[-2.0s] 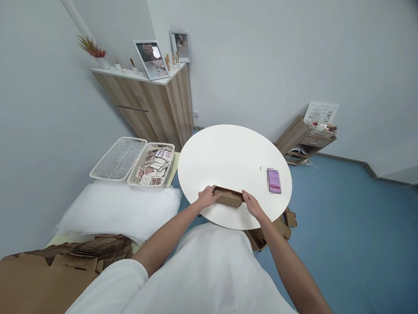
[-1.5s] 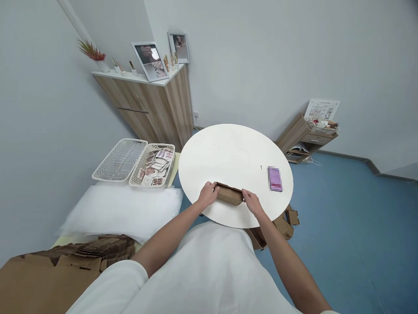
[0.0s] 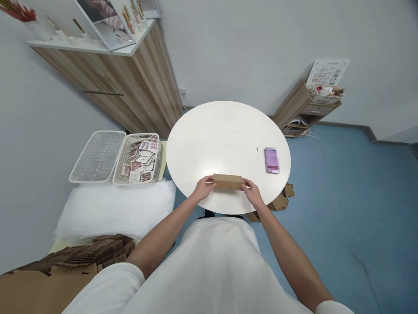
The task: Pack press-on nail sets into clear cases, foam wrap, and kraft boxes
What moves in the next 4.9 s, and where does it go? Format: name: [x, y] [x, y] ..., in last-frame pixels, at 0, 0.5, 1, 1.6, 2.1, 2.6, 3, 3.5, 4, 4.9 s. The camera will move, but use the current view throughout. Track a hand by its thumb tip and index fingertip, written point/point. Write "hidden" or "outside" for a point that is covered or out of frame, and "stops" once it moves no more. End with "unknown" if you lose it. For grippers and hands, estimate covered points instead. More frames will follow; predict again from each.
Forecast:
small brown kraft box: [228, 182] [241, 185] [240, 186] [266, 197] [308, 207] [301, 198] hidden hidden hidden hidden
left hand: [216, 184]/[215, 178] [236, 192]/[225, 181] unknown
right hand: [243, 185]/[243, 180] [254, 190]/[257, 185] [252, 192]/[254, 186] [280, 205]/[279, 202] [319, 220]/[318, 218] [312, 212]/[309, 208] [285, 192]/[281, 186] [218, 208]/[214, 202] [166, 213]/[166, 208] [137, 175]/[134, 172]

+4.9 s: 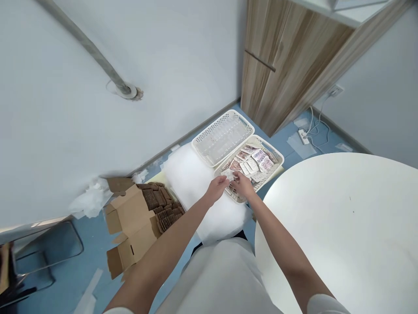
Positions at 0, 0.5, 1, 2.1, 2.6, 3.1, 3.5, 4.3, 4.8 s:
white card of press-on nails: [229, 175] [229, 173] [232, 174] [253, 308] outside outside outside [273, 248] [273, 250]
left hand: [229, 179]/[228, 178] [225, 164]/[232, 170] unknown
right hand: [233, 182]/[232, 174] [231, 177]/[231, 170] [237, 176]/[238, 168] outside/[267, 304] outside outside outside [272, 261]/[284, 246] [271, 266]/[286, 256]

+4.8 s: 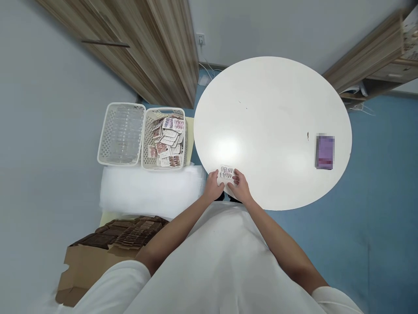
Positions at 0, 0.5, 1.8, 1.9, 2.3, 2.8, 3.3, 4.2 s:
white card of press-on nails: [226, 174] [223, 163] [215, 150] stops
left hand: [222, 184]/[219, 170] [220, 173]/[217, 160] [211, 164]/[213, 154] [211, 164]/[213, 153] [206, 177]/[206, 167] [197, 199]/[195, 190] [164, 214]/[160, 205] [128, 161]/[129, 160]
right hand: [229, 184]/[234, 169] [224, 173]/[229, 159] [220, 162]/[218, 154] [221, 162]/[219, 154] [231, 174]/[227, 166] [220, 184]/[214, 182] [179, 199]/[174, 196] [135, 158]/[136, 154]

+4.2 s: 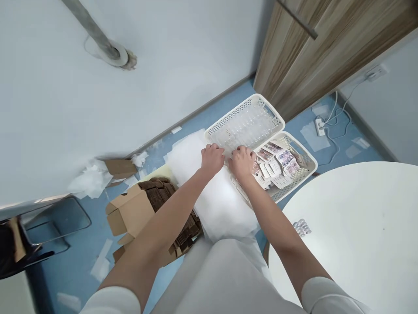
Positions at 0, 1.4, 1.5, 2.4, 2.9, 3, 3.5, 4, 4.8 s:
clear hinged plastic case: hidden [278, 299] outside outside outside outside outside outside outside
left hand: [223, 156]/[224, 153] outside/[259, 283] outside/[271, 299] outside outside outside outside outside outside
right hand: [230, 158]/[233, 154] outside/[297, 311] outside outside outside outside outside outside outside

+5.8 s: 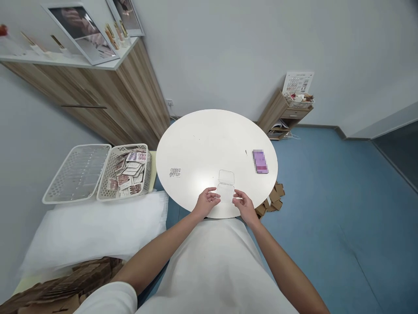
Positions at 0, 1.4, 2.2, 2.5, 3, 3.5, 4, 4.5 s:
white card of press-on nails: [175, 172] [175, 172] [175, 172] [175, 172] [175, 173] [176, 173] [177, 173] [212, 179]
clear hinged plastic case: [226, 185] [226, 173] stops
left hand: [221, 199]/[217, 190] [224, 187]/[220, 181] [189, 197]/[190, 192] [169, 185]/[168, 176] [171, 180]/[172, 168] [170, 180]/[172, 169] [174, 182]/[172, 169] [207, 188]/[204, 173]
right hand: [235, 198]/[235, 191] [232, 187]/[231, 180] [224, 192]/[225, 190] [193, 185]/[192, 182] [181, 179]/[184, 169] [181, 179]/[184, 170] [182, 181]/[184, 170] [217, 187]/[216, 173]

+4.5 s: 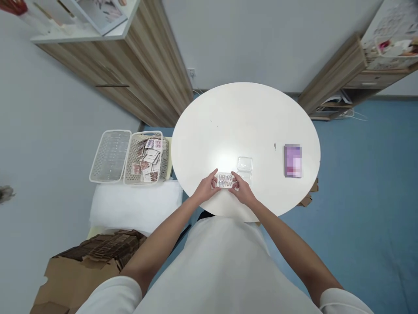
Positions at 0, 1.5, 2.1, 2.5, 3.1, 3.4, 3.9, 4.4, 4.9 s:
white card of press-on nails: [225, 181] [244, 179] [244, 178] [239, 187] [219, 212] [219, 218] [220, 213] [233, 209] [253, 207]
clear hinged plastic case: [245, 169] [245, 169] [245, 172] [240, 180] [223, 203] [223, 208] [220, 212] [233, 208] [253, 206]
left hand: [220, 189]/[218, 171] [238, 187]/[239, 171] [237, 184]/[235, 177] [234, 188]/[233, 183] [210, 213]/[214, 201] [208, 215]/[213, 204] [210, 213]/[213, 203] [221, 209]/[224, 201] [248, 217]/[247, 205]
right hand: [231, 189]/[231, 173] [249, 188]/[249, 173] [253, 185]/[250, 174] [247, 192]/[247, 181] [232, 205]/[232, 192] [233, 213]/[232, 198] [234, 218]/[233, 203] [243, 220]/[246, 204] [262, 217]/[263, 202]

